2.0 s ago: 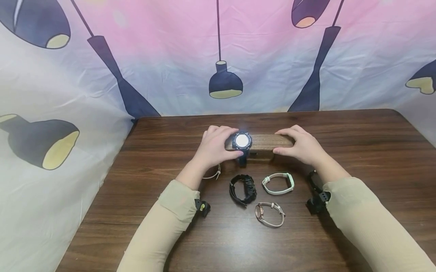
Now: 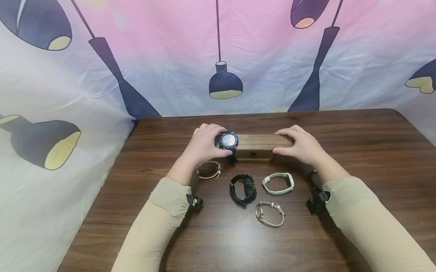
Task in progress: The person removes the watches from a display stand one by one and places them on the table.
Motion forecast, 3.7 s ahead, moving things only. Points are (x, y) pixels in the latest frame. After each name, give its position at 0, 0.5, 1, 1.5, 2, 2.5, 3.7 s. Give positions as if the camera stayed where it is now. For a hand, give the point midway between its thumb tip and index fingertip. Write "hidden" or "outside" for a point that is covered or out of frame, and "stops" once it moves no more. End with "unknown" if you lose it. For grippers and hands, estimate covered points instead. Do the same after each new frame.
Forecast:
black round-faced digital watch: (229, 142) (221, 141) (211, 144) (204, 150) (214, 169) (218, 181) (215, 188)
left hand: (223, 142) (216, 141) (205, 144) (199, 150) (208, 169) (211, 179) (202, 184)

